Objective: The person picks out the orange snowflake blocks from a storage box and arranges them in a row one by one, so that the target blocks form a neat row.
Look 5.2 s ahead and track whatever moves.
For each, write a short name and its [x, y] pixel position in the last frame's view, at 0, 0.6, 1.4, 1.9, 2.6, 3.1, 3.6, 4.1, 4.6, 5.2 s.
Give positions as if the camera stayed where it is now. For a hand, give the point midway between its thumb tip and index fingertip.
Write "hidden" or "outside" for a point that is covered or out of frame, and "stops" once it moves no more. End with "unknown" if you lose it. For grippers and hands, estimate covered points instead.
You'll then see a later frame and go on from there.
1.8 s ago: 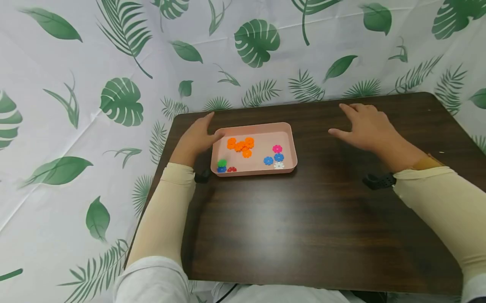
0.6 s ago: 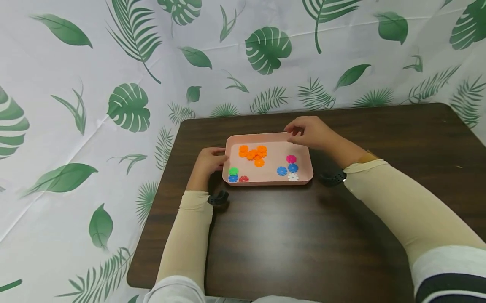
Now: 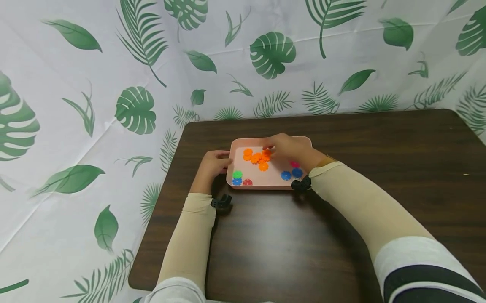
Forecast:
orange snowflake block: [267, 153] [267, 152] [268, 150] [302, 133] [355, 157] [357, 160] stops
right hand: [268, 154] [268, 152] [270, 152] [303, 136] [357, 157] [360, 162] [358, 156] [323, 138] [278, 145] [265, 156]

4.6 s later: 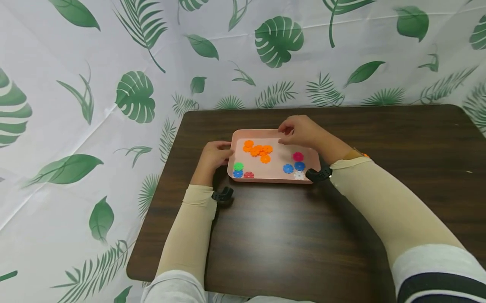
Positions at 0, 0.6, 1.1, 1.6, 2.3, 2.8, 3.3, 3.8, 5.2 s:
orange snowflake block: [268, 149] [267, 147] [267, 147] [268, 147] [312, 127] [371, 142] [379, 155] [377, 156] [376, 157]
right hand: [282, 138] [268, 149] [269, 150] [271, 150] [312, 131] [370, 144] [380, 156] [378, 156] [272, 141]

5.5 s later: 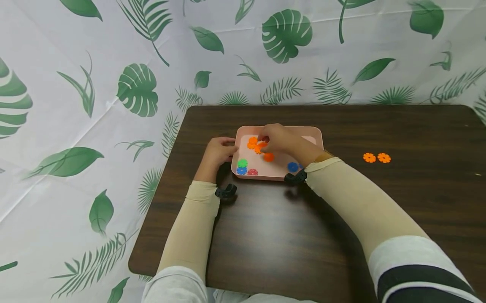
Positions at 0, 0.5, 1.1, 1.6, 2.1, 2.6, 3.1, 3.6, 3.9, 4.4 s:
orange snowflake block: [259, 149] [259, 148] [259, 147] [259, 147] [258, 147] [264, 142] [320, 126] [397, 144] [404, 157] [400, 159]
right hand: [262, 147] [260, 150] [261, 150] [261, 149] [262, 150] [266, 145] [321, 128] [397, 145] [406, 157] [403, 159]

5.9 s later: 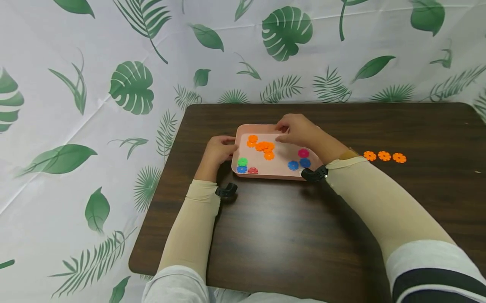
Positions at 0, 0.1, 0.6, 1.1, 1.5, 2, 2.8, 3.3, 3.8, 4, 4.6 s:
orange snowflake block: [260, 146] [260, 146] [260, 144] [260, 144] [260, 144] [268, 137] [387, 125] [419, 156] [416, 158] stops
right hand: [279, 136] [273, 139] [261, 147] [261, 148] [261, 148] [269, 141] [387, 126] [422, 153] [419, 157] [419, 158] [419, 150]

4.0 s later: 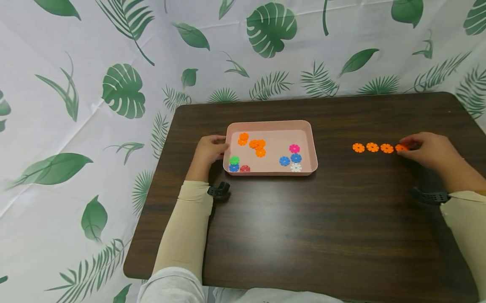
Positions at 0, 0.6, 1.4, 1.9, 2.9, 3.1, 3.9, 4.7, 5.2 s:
orange snowflake block: [254, 144] [254, 144] [254, 144] [254, 144] [253, 141] [253, 141] [252, 142] [278, 123] [356, 112]
right hand: [405, 147] [404, 140] [323, 115] [274, 125] [254, 145] [254, 144] [254, 145] [280, 125] [357, 113]

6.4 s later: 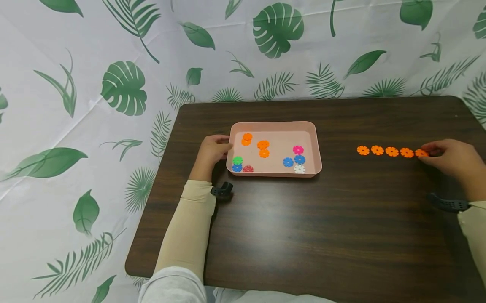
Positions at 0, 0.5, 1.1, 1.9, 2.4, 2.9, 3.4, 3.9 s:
right hand: [429, 154] [428, 149] [393, 121] [287, 125] [263, 141] stops

